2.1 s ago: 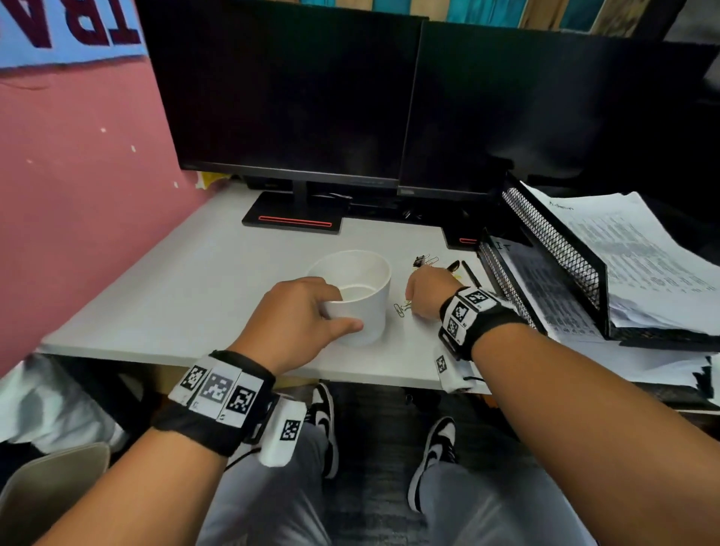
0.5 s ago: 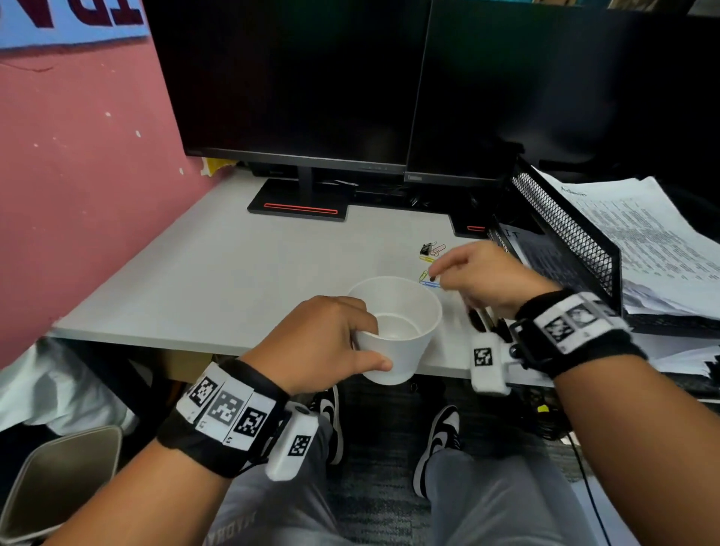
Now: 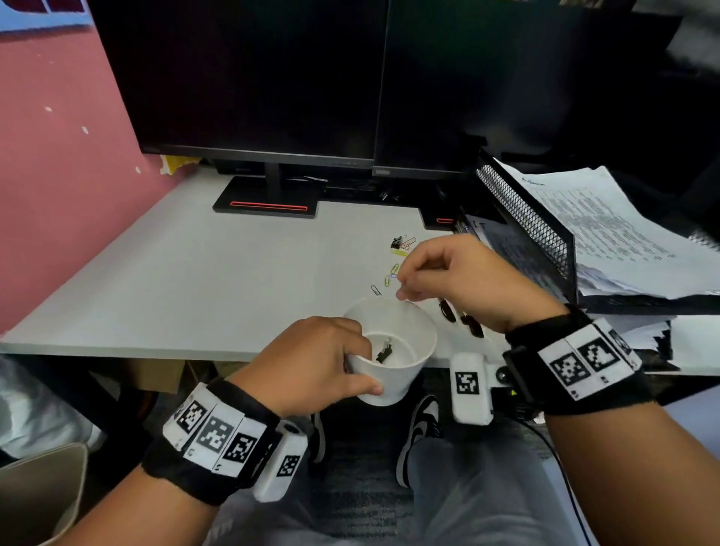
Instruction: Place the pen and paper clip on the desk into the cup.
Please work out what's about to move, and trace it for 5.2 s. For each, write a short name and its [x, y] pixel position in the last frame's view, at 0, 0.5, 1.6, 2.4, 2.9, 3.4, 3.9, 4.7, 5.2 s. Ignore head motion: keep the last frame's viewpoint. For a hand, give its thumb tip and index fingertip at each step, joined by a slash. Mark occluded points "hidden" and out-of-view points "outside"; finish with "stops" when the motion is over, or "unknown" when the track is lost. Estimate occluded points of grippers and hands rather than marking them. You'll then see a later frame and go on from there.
white plastic cup: [391, 348] [382, 345] [377, 328] [384, 320] [381, 322] [369, 306] [356, 296] [370, 314] [381, 320]
black binder clip: [385, 352] [368, 354] [363, 338] [372, 335] hidden hidden hidden hidden hidden
pair of black pens: [448, 311] [448, 311] [427, 264] [390, 293] [396, 298] [376, 280] [363, 265] [379, 287] [388, 311]
bunch of black and white pens: [471, 324] [471, 324] [471, 324] [471, 324] [459, 256] [452, 220] [454, 225] [459, 233] [425, 211]
left hand: [384, 388]/[365, 378] [373, 387]/[351, 377] [368, 375]/[358, 362] [376, 366]/[363, 355] [374, 368]/[358, 357] [363, 351]/[348, 344] [352, 342]/[338, 336] [364, 360]/[345, 353] [377, 368]/[358, 359]
right hand: [409, 283]/[402, 283] [439, 300]/[440, 298] [445, 288]/[450, 293] [458, 233]/[440, 214] [468, 293]/[462, 292] [461, 249]/[462, 249] [442, 254]/[444, 260] [447, 219]/[449, 221] [395, 214]/[389, 195]

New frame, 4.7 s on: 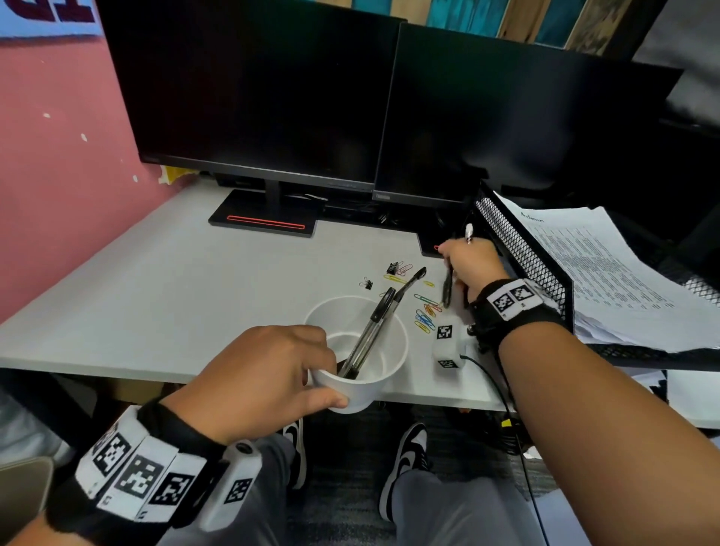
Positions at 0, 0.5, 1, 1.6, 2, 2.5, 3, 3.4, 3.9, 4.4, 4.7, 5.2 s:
white plastic cup: [359, 351] [370, 358] [343, 347] [313, 336] [318, 342] [299, 335] [330, 348] [345, 362] [345, 357] stops
pair of black pens: [369, 332] [373, 357] [353, 328] [324, 313] [330, 320] [309, 313] [338, 332] [354, 337] [354, 332] stops
bunch of black and white pens: [456, 274] [399, 286] [366, 340] [336, 325] [343, 330] [327, 325] [358, 340] [370, 351] [371, 348] stops
black ballpoint pen: [409, 284] [409, 284] [409, 284] [385, 298] [372, 246] [358, 268] [330, 222] [359, 338] [367, 334] [364, 335] [365, 337] [365, 330]
small black binder clip: [368, 285] [368, 285] [368, 285] [368, 285] [368, 285] [354, 272] [331, 251] hidden hidden hidden hidden hidden
left hand: [349, 402]/[330, 391] [362, 411]/[344, 398] [336, 398]/[317, 389] [310, 382]/[290, 375] [314, 389]/[294, 379] [296, 382]/[278, 373] [325, 397]/[306, 387] [338, 414]/[320, 402] [338, 407]/[320, 397] stops
right hand: [444, 250]/[447, 252] [391, 251]/[386, 231] [401, 251]/[385, 254] [404, 290]/[393, 297] [384, 249]/[382, 252] [373, 281]/[375, 286] [338, 261]/[329, 250] [384, 291]/[374, 281] [427, 325]/[422, 323] [423, 332]/[416, 326] [414, 332]/[419, 325] [415, 323]/[407, 323]

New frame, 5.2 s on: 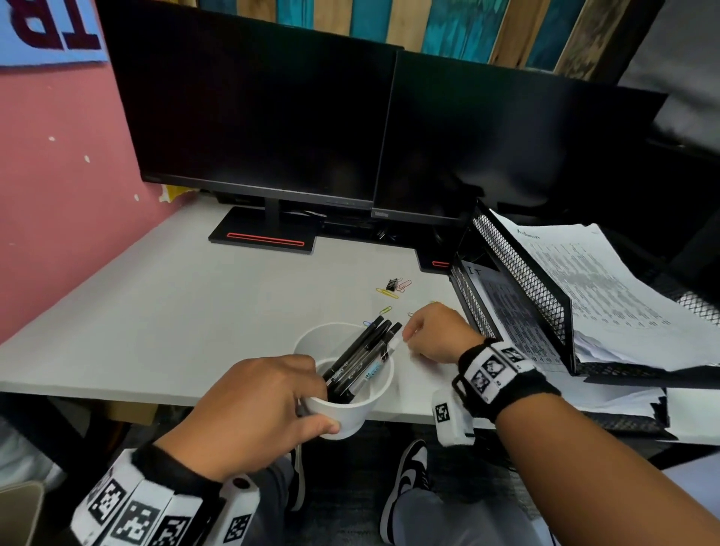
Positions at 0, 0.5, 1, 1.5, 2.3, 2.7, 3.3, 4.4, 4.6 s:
blue paper clips: [418, 339] [418, 339] [418, 339] [418, 339] [396, 310] [379, 286] hidden hidden hidden
left hand: [339, 430]/[321, 418] [344, 436]/[316, 420] [353, 440]/[324, 422] [347, 434]/[318, 421] [341, 427]/[316, 419] stops
right hand: [415, 340]/[408, 341] [432, 385]/[434, 359] [430, 351]/[435, 342] [429, 341]/[434, 340] [440, 332]/[439, 343] [377, 291]/[376, 305] [417, 332]/[397, 335] [411, 367]/[413, 365] [411, 377]/[416, 370]

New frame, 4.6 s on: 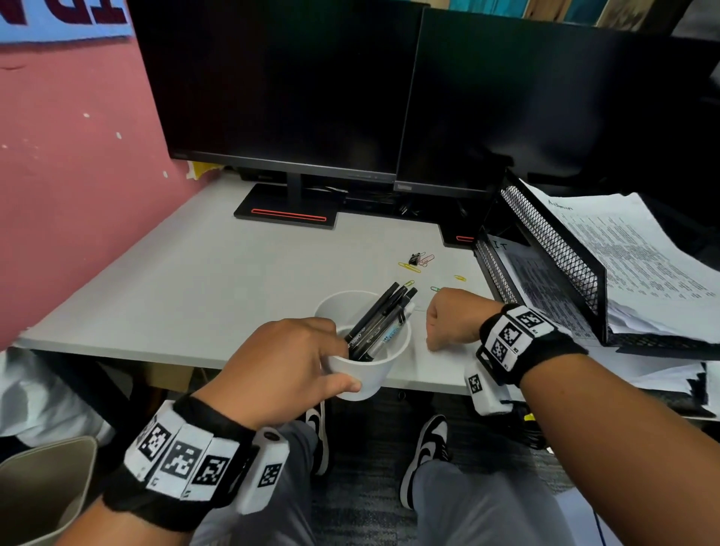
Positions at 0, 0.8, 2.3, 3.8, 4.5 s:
white plastic cup: [362, 343] [358, 341] [342, 334] [332, 333] [335, 335]
pair of black pens: [372, 315] [368, 312] [351, 304] [342, 303] [345, 305]
bunch of black and white pens: [387, 330] [383, 327] [366, 318] [357, 318] [360, 320]
black ballpoint pen: [386, 319] [381, 316] [364, 308] [355, 307] [358, 309]
left hand: [362, 385]/[341, 377] [358, 381]/[338, 373] [340, 373]/[322, 366] [333, 374]/[312, 368] [334, 375]/[313, 369]
right hand: [434, 348]/[439, 341] [378, 242]/[365, 245] [412, 312]/[421, 308] [401, 294]/[393, 296] [405, 299]/[399, 301]

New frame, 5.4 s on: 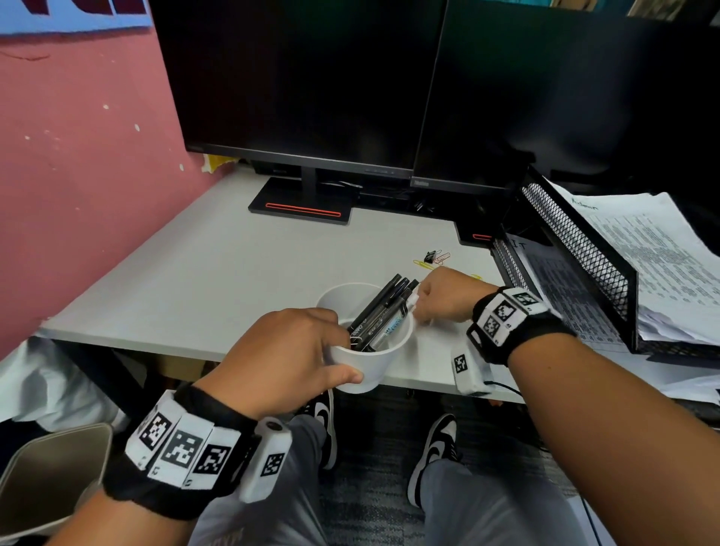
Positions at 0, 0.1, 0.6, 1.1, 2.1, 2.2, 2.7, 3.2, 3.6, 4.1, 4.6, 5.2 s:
white plastic cup: [366, 337] [364, 336] [389, 337] [375, 334] [375, 333] [372, 333] [383, 335] [378, 334] [371, 337] [370, 336] [370, 337] [390, 343]
pair of black pens: [376, 306] [374, 307] [398, 311] [385, 305] [384, 304] [382, 304] [392, 307] [387, 304] [382, 306] [380, 306] [379, 306] [401, 312]
bunch of black and white pens: [391, 322] [390, 323] [416, 324] [401, 320] [401, 320] [398, 319] [408, 322] [404, 321] [398, 323] [397, 323] [397, 324] [418, 330]
black ballpoint pen: [389, 311] [388, 311] [412, 314] [398, 309] [397, 309] [395, 308] [405, 311] [401, 308] [394, 311] [393, 311] [393, 311] [414, 318]
green paper clip: hidden hidden hidden [457, 290] hidden hidden [445, 242] [368, 338] [361, 341] [360, 342] [361, 342] [381, 348]
left hand: [364, 377]/[340, 370] [362, 377]/[335, 370] [387, 374]/[363, 365] [374, 371]/[355, 364] [373, 373]/[351, 366] [371, 373]/[350, 365] [380, 375]/[361, 366] [376, 375]/[358, 367] [369, 375]/[344, 369] [368, 376]/[345, 371] [369, 378]/[345, 371] [389, 382]/[365, 374]
right hand: [421, 319]/[431, 319] [430, 294]/[430, 290] [401, 269]/[382, 267] [476, 299]/[470, 295] [434, 306]/[440, 308] [437, 300]/[441, 306] [425, 230]/[431, 236] [446, 276]/[446, 279] [446, 308]/[443, 307] [447, 314]/[444, 305] [442, 322]/[439, 315] [473, 329]/[483, 322]

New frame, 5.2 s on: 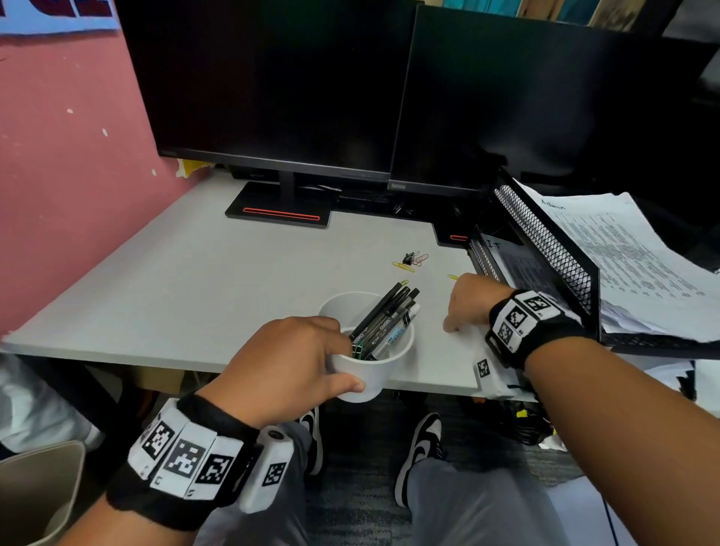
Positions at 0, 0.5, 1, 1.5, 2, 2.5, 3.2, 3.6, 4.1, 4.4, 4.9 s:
white plastic cup: [367, 344] [364, 345] [365, 344] [355, 334] [353, 331] [344, 328] [351, 329] [374, 336] [373, 319] [367, 308] [380, 306]
pair of black pens: [377, 314] [374, 313] [360, 327] [362, 304] [361, 302] [352, 297] [359, 299] [382, 308] [381, 293] [375, 281] [390, 277]
bunch of black and white pens: [394, 331] [391, 331] [385, 334] [380, 319] [379, 316] [371, 312] [377, 314] [400, 323] [398, 308] [391, 297] [405, 294]
black ballpoint pen: [389, 320] [386, 320] [374, 331] [376, 308] [373, 306] [365, 301] [371, 303] [393, 313] [394, 297] [387, 286] [401, 283]
left hand: [366, 384]/[342, 377] [363, 383]/[343, 374] [366, 378]/[336, 371] [356, 370]/[334, 362] [354, 370]/[333, 363] [346, 365]/[326, 358] [352, 367]/[330, 358] [373, 372]/[351, 365] [372, 358]/[354, 348] [368, 345]/[354, 333] [379, 341]/[366, 332]
right hand: [451, 329]/[460, 321] [439, 315]/[437, 316] [363, 309]/[353, 311] [449, 295]/[453, 295] [428, 310]/[431, 308] [419, 265]/[415, 265] [415, 304]/[428, 305] [385, 253]/[400, 258] [444, 223]/[434, 228] [449, 276]/[451, 273] [431, 287]/[434, 287]

